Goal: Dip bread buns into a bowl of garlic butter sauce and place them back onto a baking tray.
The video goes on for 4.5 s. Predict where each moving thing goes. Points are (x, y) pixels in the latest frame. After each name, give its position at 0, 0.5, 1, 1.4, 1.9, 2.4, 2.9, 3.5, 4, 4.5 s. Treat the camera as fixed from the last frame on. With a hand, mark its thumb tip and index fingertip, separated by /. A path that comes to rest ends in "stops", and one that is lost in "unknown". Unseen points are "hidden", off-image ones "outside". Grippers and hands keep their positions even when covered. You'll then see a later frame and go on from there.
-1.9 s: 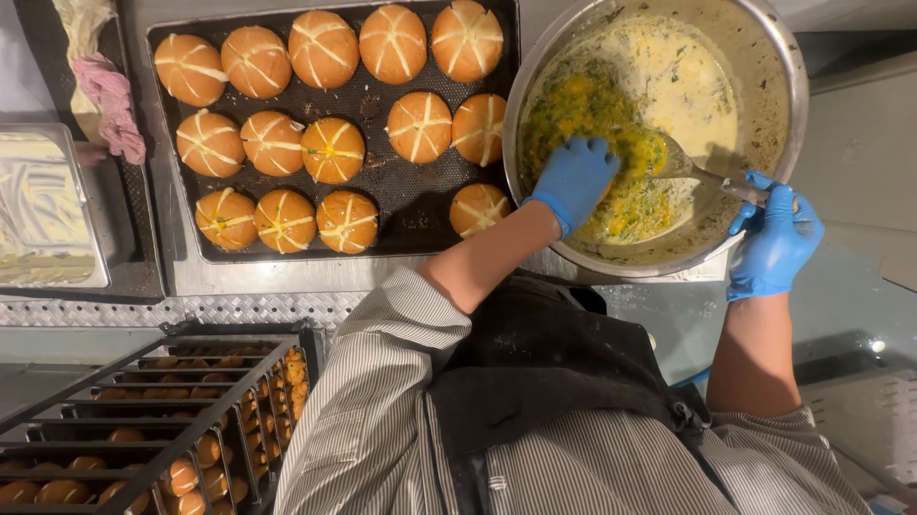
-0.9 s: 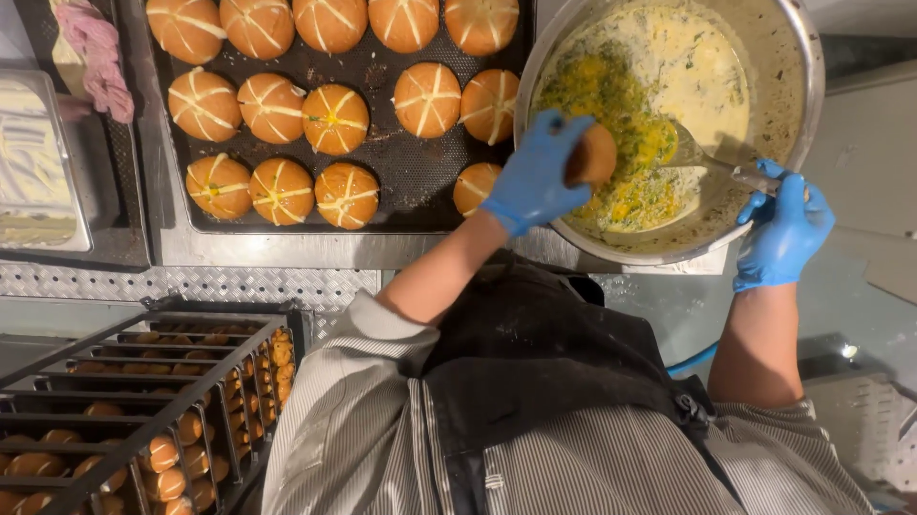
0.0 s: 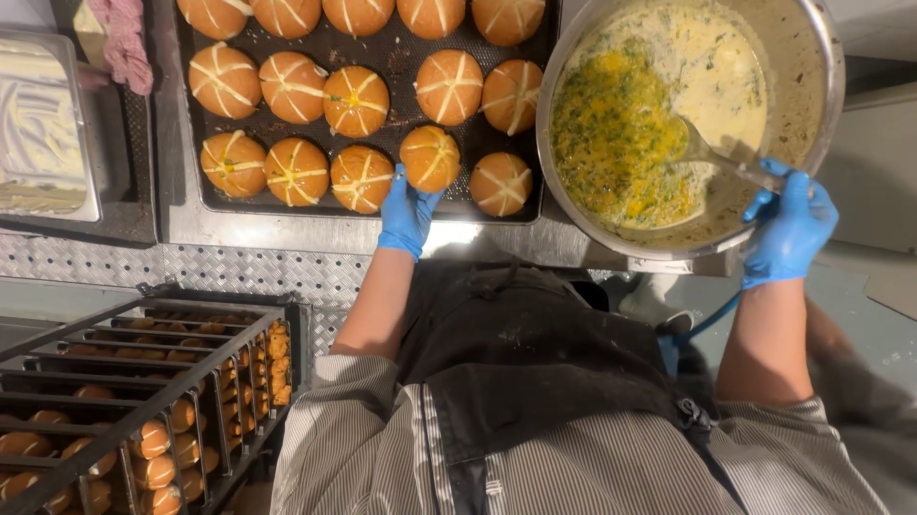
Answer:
cream-striped bread bun: (428, 157) (419, 179) stops
cream-striped bread bun: (500, 185) (500, 185) (498, 189) (453, 194) (548, 157) (604, 164) (622, 170) (640, 134) (512, 165) (487, 181)
large metal spoon: (719, 159) (651, 162) (725, 152) (679, 155) (735, 127) (761, 135) (757, 133) (754, 134) (754, 147) (701, 98)
left hand: (399, 166)/(415, 155) (460, 191)/(466, 182) (490, 183)/(490, 180) (465, 208)/(465, 181) (527, 151)/(563, 127) (616, 169)/(632, 151) (610, 175)/(628, 146) (614, 122)/(635, 115) (480, 156)/(512, 143) (450, 177)/(468, 169)
right hand: (799, 174)/(776, 174) (714, 162)/(689, 164) (814, 154)/(805, 149) (757, 152)/(734, 157) (817, 146)/(787, 147) (842, 150)/(817, 147) (840, 146)/(811, 146) (832, 149)/(805, 143) (839, 161)/(810, 157) (757, 130)/(738, 119)

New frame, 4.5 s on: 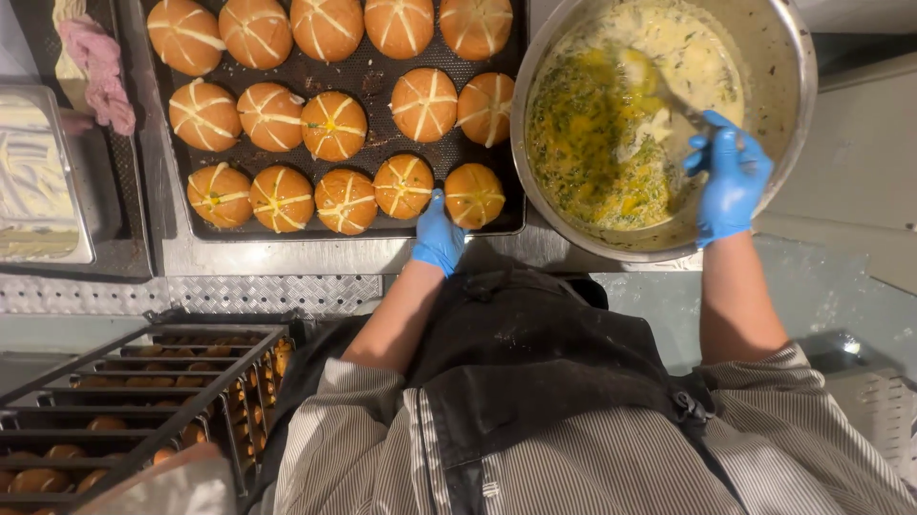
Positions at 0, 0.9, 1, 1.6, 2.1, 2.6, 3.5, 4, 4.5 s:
cream-striped bread bun: (473, 195) (488, 213) stops
cream-striped bread bun: (424, 104) (424, 104) (424, 104) (448, 126) (435, 150) (468, 148) (602, 179) (626, 177) (613, 186)
large metal spoon: (673, 100) (754, 186) (742, 198) (665, 208) (696, 177) (680, 180) (732, 188) stops
left hand: (439, 191)/(456, 182) (389, 119)/(363, 96) (397, 116)/(372, 87) (435, 110)/(419, 88) (417, 142)/(413, 134) (413, 149)/(469, 107) (575, 194)/(619, 149) (586, 213)/(620, 146) (583, 218)/(591, 153)
right hand: (729, 127)/(711, 117) (805, 225)/(781, 215) (792, 232)/(767, 224) (728, 224)/(705, 217) (734, 188)/(714, 174) (734, 200)/(708, 192) (804, 212)/(780, 204) (810, 212)/(787, 204) (816, 204)/(791, 195)

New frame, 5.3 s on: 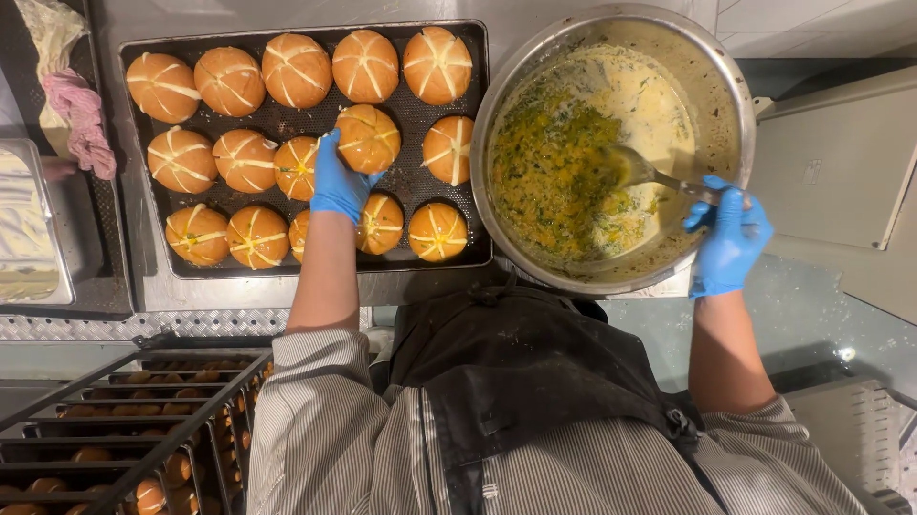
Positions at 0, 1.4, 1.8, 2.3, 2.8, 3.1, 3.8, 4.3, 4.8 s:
cream-striped bread bun: (450, 149) (435, 132) (425, 132) (565, 188) (548, 205) (541, 180) (421, 157) (435, 147) (476, 147)
large metal spoon: (663, 179) (590, 202) (639, 186) (682, 174) (680, 178) (676, 170) (666, 164) (659, 162) (653, 159)
left hand: (334, 129)/(353, 119) (410, 135)/(413, 125) (353, 153)/(394, 108) (557, 221)/(579, 157) (538, 222)/(560, 176) (550, 206)/(538, 143) (390, 159)/(421, 138) (423, 148)/(432, 136) (248, 138)/(247, 133)
right hand: (736, 189)/(712, 184) (637, 202)/(614, 196) (708, 199)/(683, 196) (756, 190)/(732, 183) (758, 187)/(736, 181) (761, 177)/(737, 173) (752, 169)/(728, 164) (740, 163)/(718, 161) (725, 160)/(707, 158)

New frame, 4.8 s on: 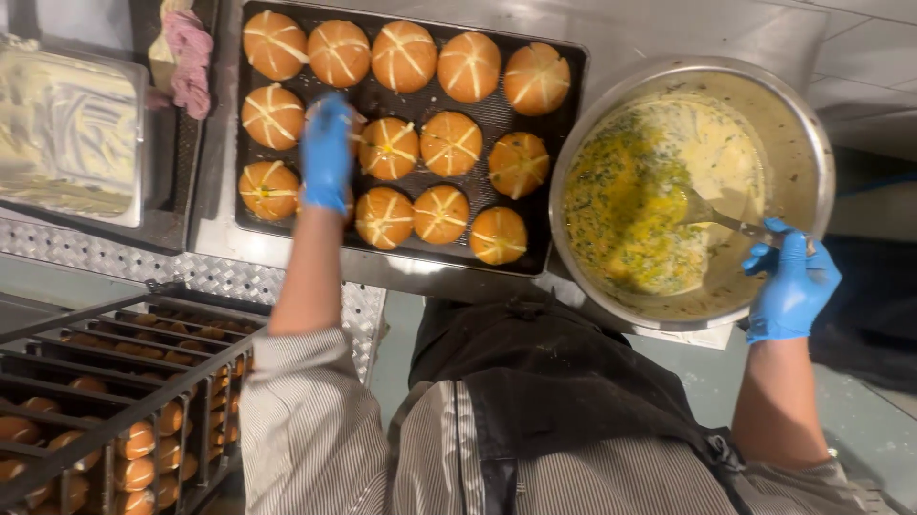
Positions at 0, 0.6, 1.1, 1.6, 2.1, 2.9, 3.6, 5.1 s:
cream-striped bread bun: (274, 44) (274, 44) (333, 42) (332, 32) (352, 123) (563, 217) (456, 191) (667, 223)
large metal spoon: (722, 219) (734, 253) (763, 253) (780, 241) (721, 223) (751, 204) (747, 205) (788, 233)
left hand: (345, 110)/(344, 106) (281, 57)/(286, 65) (307, 34)/(319, 41) (291, 39)/(304, 25) (292, 146)/(315, 96) (532, 200)/(559, 186) (413, 187)/(451, 163) (643, 247)/(678, 198)
right hand: (796, 236)/(777, 230) (797, 278)/(777, 278) (817, 282)/(798, 271) (857, 273)/(833, 270) (810, 227)/(788, 234) (848, 209)/(853, 195) (840, 201)/(829, 189) (858, 251)/(856, 239)

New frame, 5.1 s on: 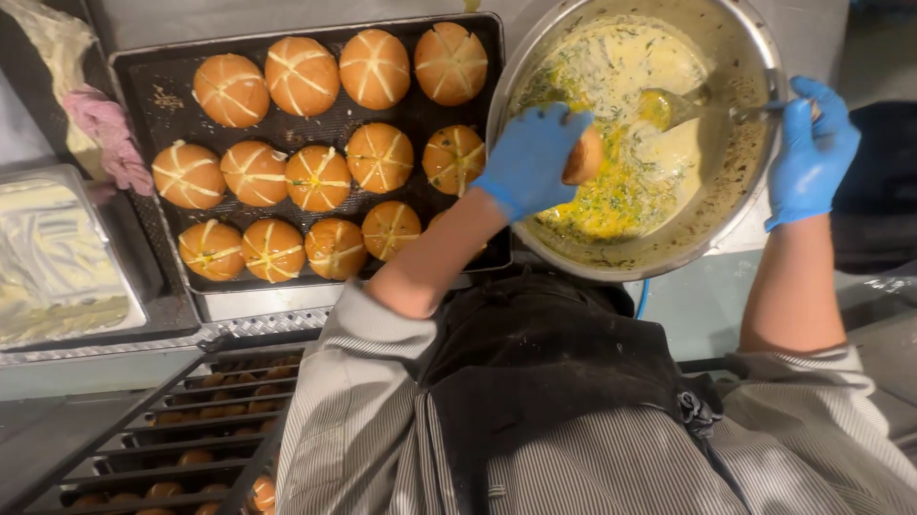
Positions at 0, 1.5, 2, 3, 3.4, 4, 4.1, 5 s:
cream-striped bread bun: (572, 152) (614, 105) (293, 125) (202, 86) stops
cream-striped bread bun: (189, 175) (189, 175) (189, 175) (189, 175) (247, 162) (170, 162) (191, 157) (594, 142)
large metal spoon: (719, 110) (731, 134) (736, 138) (738, 150) (727, 142) stops
left hand: (564, 182)/(580, 118) (613, 124)/(591, 66) (237, 147)/(279, 112) (189, 156)/(181, 152) (202, 165)/(214, 160) (113, 181)/(137, 129) (128, 196)/(152, 125) (601, 144)/(606, 115)
right hand: (794, 106)/(792, 92) (794, 168)/(780, 162) (785, 168)/(769, 170) (801, 180)/(783, 194) (796, 173)/(778, 172) (789, 179)/(771, 186) (789, 176)/(776, 180) (788, 161)/(795, 148)

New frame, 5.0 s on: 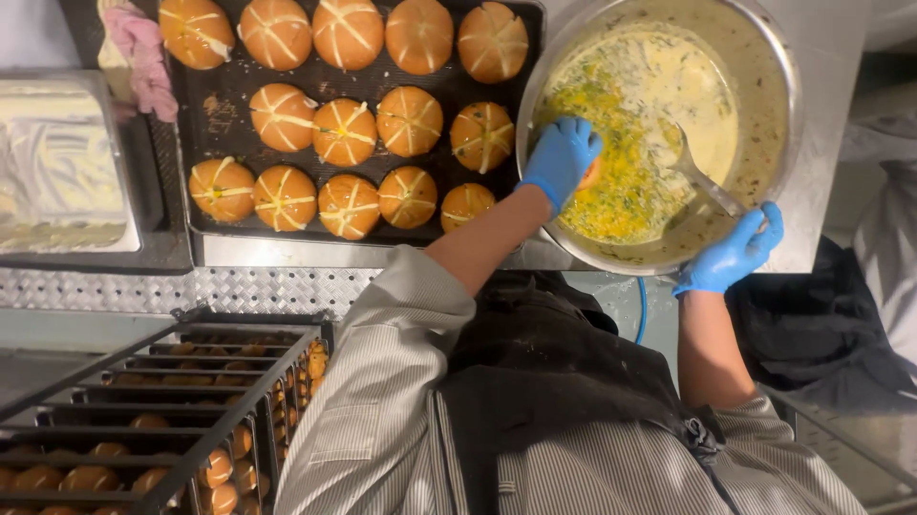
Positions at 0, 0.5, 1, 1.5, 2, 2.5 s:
cream-striped bread bun: (577, 162) (559, 148) (566, 149) (580, 152) (591, 142) (532, 149)
left hand: (584, 165)/(593, 137) (582, 155)/(587, 130) (587, 154)/(600, 132) (593, 144)/(597, 129) (593, 166)/(591, 111) (492, 152)/(522, 136)

